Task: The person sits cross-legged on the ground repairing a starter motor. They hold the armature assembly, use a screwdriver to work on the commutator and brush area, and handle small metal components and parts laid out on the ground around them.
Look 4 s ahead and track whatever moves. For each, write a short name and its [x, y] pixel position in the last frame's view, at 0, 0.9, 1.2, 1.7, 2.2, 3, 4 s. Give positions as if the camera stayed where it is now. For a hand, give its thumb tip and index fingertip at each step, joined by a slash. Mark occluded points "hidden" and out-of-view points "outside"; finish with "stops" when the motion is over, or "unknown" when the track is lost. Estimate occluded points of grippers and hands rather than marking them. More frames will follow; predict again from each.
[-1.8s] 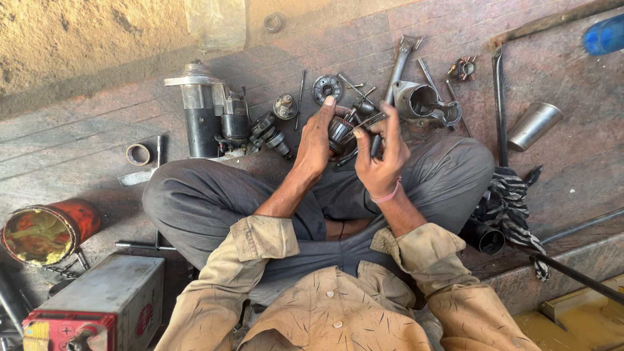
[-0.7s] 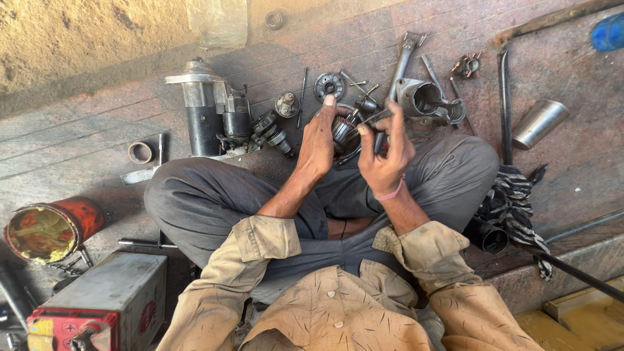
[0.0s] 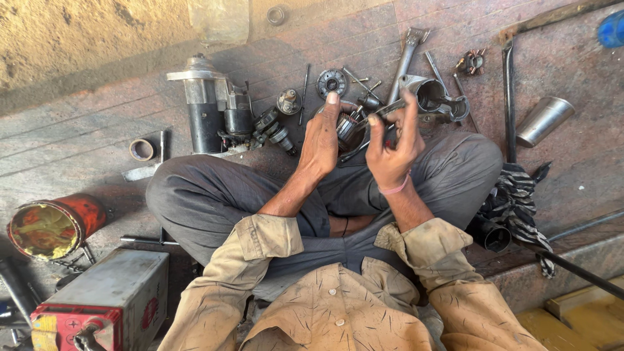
thin flat screwdriver blade: [386, 109] [377, 119] [376, 121] [377, 121] [382, 112] [385, 104] [376, 113]
left hand: [329, 94]/[354, 110] [328, 101]/[353, 111] [330, 99]/[357, 110] [334, 98]/[356, 105] [336, 96]/[362, 105] [341, 100]/[360, 114] [344, 108]/[353, 118]
right hand: [374, 115]/[406, 91] [368, 121]/[400, 97] [363, 125]/[395, 101] [364, 127]/[399, 104] [369, 120]/[399, 94] [372, 116]/[395, 76] [361, 120]/[395, 92]

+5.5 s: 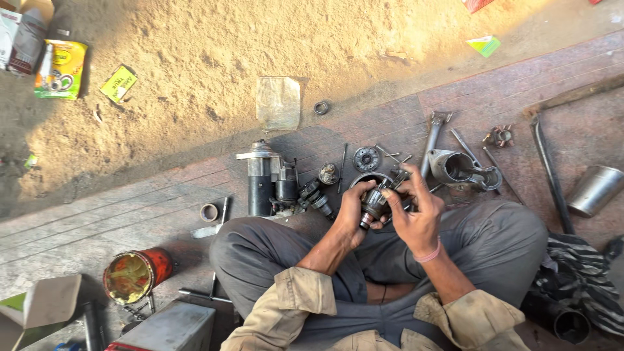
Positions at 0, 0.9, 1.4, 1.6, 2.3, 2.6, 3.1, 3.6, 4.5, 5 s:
starter motor armature: [374, 203] [374, 198] [375, 200] [376, 199] [376, 201] [377, 200] [377, 198] [378, 197] [374, 191] [371, 188]
thin flat screwdriver blade: [396, 182] [397, 179] [401, 177] [404, 174] [405, 177] [403, 174] [397, 179] [403, 178] [419, 175] [422, 176]
left hand: [372, 179]/[383, 193] [371, 176]/[383, 187] [371, 178]/[383, 191] [370, 178]/[381, 188] [370, 179]/[382, 190] [371, 179]/[381, 188] [371, 177]/[381, 186] [374, 178]/[383, 187] [370, 182]/[375, 176] [392, 193]/[370, 178]
right hand: [386, 188]/[406, 162] [386, 186]/[409, 161] [384, 186]/[404, 160] [384, 186]/[407, 159] [391, 183]/[415, 160] [385, 184]/[408, 160] [384, 187]/[407, 164] [386, 187]/[411, 162] [410, 177]/[433, 157] [415, 175]/[424, 173]

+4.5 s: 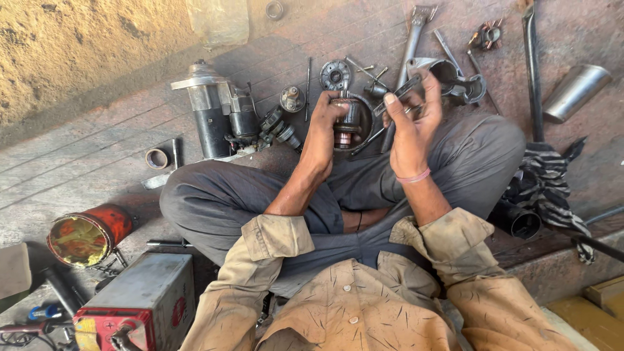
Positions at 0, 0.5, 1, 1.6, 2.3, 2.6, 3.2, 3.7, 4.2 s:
starter motor armature: [346, 117] [343, 114] [326, 114] [332, 114] [332, 120] [271, 105] [288, 106] [264, 104] [277, 106]
thin flat screwdriver blade: [400, 93] [403, 94] [401, 106] [404, 109] [395, 114] hidden hidden hidden hidden
large grey cylindrical motor housing: [354, 118] [354, 118] [354, 118] [354, 118] [354, 118] [341, 122] [324, 73] stops
small black cylindrical housing: [518, 221] [518, 221] [518, 221] [518, 221] [518, 221] [518, 221] [518, 221] [512, 218] outside
left hand: [342, 107]/[346, 98] [367, 118]/[341, 101] [323, 91]/[327, 99] [327, 92]/[329, 93] [335, 95]/[334, 91] [256, 76]/[258, 79] [278, 79]/[278, 77] [242, 77]/[243, 75] [256, 78]/[259, 80]
right hand: [389, 96]/[417, 69] [394, 93]/[405, 90] [400, 100]/[400, 105] [403, 106]/[397, 107] [377, 122]/[390, 100] [327, 160]/[362, 98] [315, 111]/[350, 44] [503, 195]/[574, 209] [592, 196]/outside

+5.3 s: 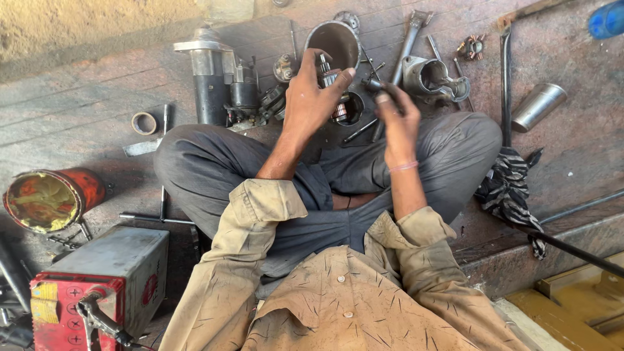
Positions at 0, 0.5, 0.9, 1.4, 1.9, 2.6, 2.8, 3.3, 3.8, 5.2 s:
starter motor armature: [332, 90] [323, 88] [310, 83] [309, 84] [316, 83] [334, 94] [348, 110] [354, 111] [353, 112] [352, 91]
thin flat screwdriver blade: hidden hidden hidden hidden hidden [380, 116] [378, 121] [376, 120] [377, 117] [382, 96]
small black cylindrical housing: [347, 108] [353, 112] [369, 127] [363, 137] [351, 131] [358, 109] stops
left hand: [349, 73]/[325, 58] [336, 69]/[316, 60] [314, 57]/[305, 57] [310, 52]/[303, 54] [322, 56]/[313, 57] [349, 83]/[333, 72] [367, 106]/[330, 93] [372, 111]/[334, 94] [352, 99]/[330, 97] [326, 58]/[312, 41]
right hand: [379, 97]/[384, 84] [331, 130]/[363, 91] [398, 102]/[379, 98] [377, 104]/[347, 111] [352, 96]/[332, 105] [388, 98]/[377, 102] [382, 106]/[374, 101] [373, 111]/[367, 102] [369, 111]/[366, 101] [384, 98]/[379, 85]

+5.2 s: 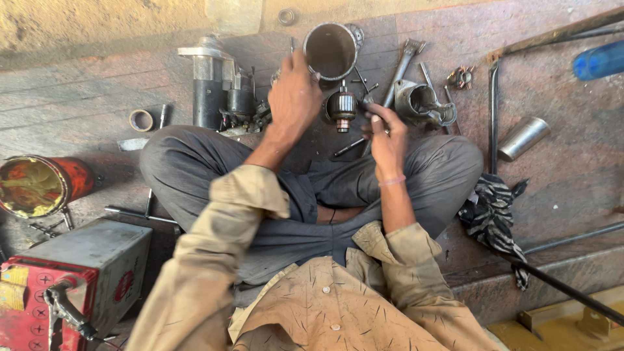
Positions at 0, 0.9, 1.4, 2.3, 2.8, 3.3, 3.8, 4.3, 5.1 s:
thin flat screwdriver blade: [371, 113] [357, 133] [352, 129] stops
left hand: [318, 73]/[307, 56] [333, 111]/[352, 94] [328, 128]/[347, 106] [327, 127]/[350, 104] [327, 127]/[352, 100] [326, 123]/[349, 103] [329, 121]/[352, 103] [329, 116]/[348, 101] [333, 122]/[354, 102]
right hand: [372, 115]/[368, 103] [355, 138]/[358, 127] [353, 134]/[353, 123] [352, 133]/[353, 122] [348, 135]/[351, 124] [351, 136]/[352, 124] stops

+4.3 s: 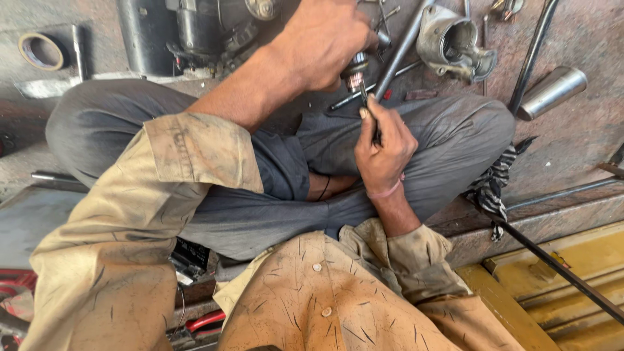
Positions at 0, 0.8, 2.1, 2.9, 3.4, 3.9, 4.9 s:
left hand: [335, 69]/[366, 49] [338, 75]/[372, 49] [345, 77]/[376, 41] [348, 63]/[371, 38] [347, 72]/[372, 39] [347, 73]/[371, 39] [353, 75]/[370, 42]

